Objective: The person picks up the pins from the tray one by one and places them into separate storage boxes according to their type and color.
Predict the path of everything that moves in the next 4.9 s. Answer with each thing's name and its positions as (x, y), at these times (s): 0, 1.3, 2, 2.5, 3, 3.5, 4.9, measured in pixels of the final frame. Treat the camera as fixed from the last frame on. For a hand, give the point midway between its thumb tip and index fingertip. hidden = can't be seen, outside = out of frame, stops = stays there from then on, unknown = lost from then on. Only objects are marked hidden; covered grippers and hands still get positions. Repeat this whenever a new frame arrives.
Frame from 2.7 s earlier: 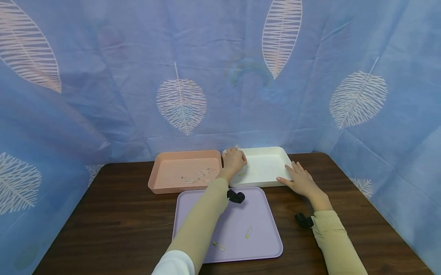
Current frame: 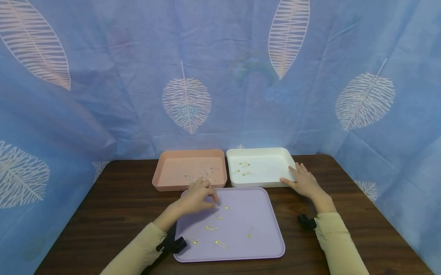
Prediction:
gold safety pin: (218, 216) (221, 214) (231, 198) (245, 180) (255, 172) (260, 166) hidden
left hand: (222, 206) (218, 215) (231, 197) (244, 184) (255, 174) (260, 168) (259, 164)

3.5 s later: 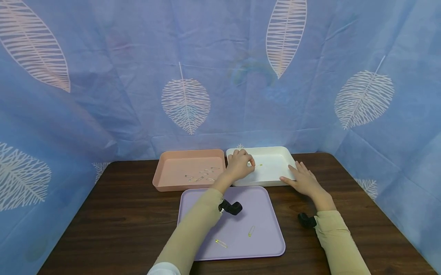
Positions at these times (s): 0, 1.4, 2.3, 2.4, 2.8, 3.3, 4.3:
left hand: (259, 167) (258, 164) (242, 175) (240, 179) (232, 188) (227, 198) (225, 205)

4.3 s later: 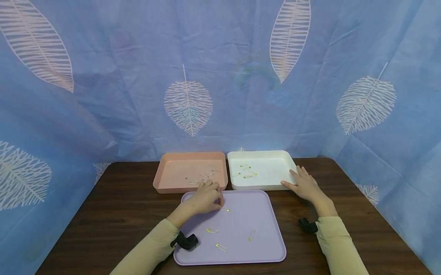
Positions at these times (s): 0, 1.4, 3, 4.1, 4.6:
gold safety pin: (226, 209) (232, 200) (254, 175) (263, 173) hidden
left hand: (225, 208) (229, 199) (253, 178) (262, 175) (263, 175)

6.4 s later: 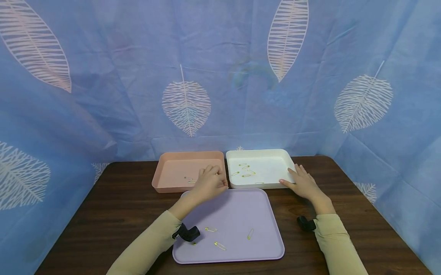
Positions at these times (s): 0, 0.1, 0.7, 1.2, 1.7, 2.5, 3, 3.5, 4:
gold safety pin: (192, 243) (192, 243) (192, 243) (192, 243) (192, 243) (194, 243) (196, 240) (201, 235) (209, 224)
left hand: (231, 187) (228, 188) (213, 199) (206, 214) (200, 235) (194, 241) (194, 242) (198, 237) (207, 226)

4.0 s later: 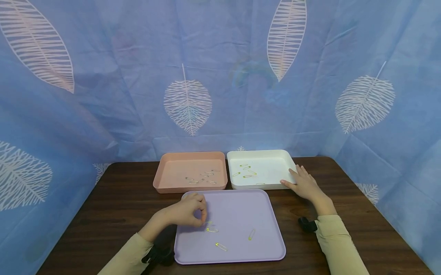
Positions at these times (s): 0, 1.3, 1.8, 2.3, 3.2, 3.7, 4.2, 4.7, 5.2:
gold safety pin: (209, 222) (237, 187) (247, 177) (254, 172) (264, 170) (264, 176) stops
left hand: (207, 224) (236, 191) (248, 181) (257, 173) (265, 172) (267, 173) (266, 173) (263, 171) (252, 174)

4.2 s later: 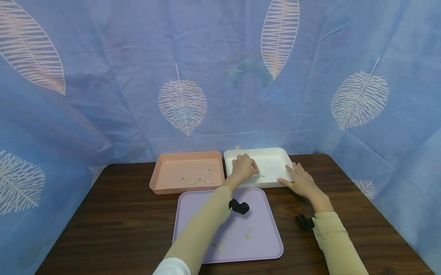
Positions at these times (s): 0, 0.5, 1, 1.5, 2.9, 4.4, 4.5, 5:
gold safety pin: (210, 230) (210, 230) (210, 230) (210, 230) (210, 230) (216, 221) (217, 219) (223, 203)
left hand: (263, 172) (260, 170) (249, 174) (240, 182) (211, 221) (214, 221) (216, 217) (224, 203)

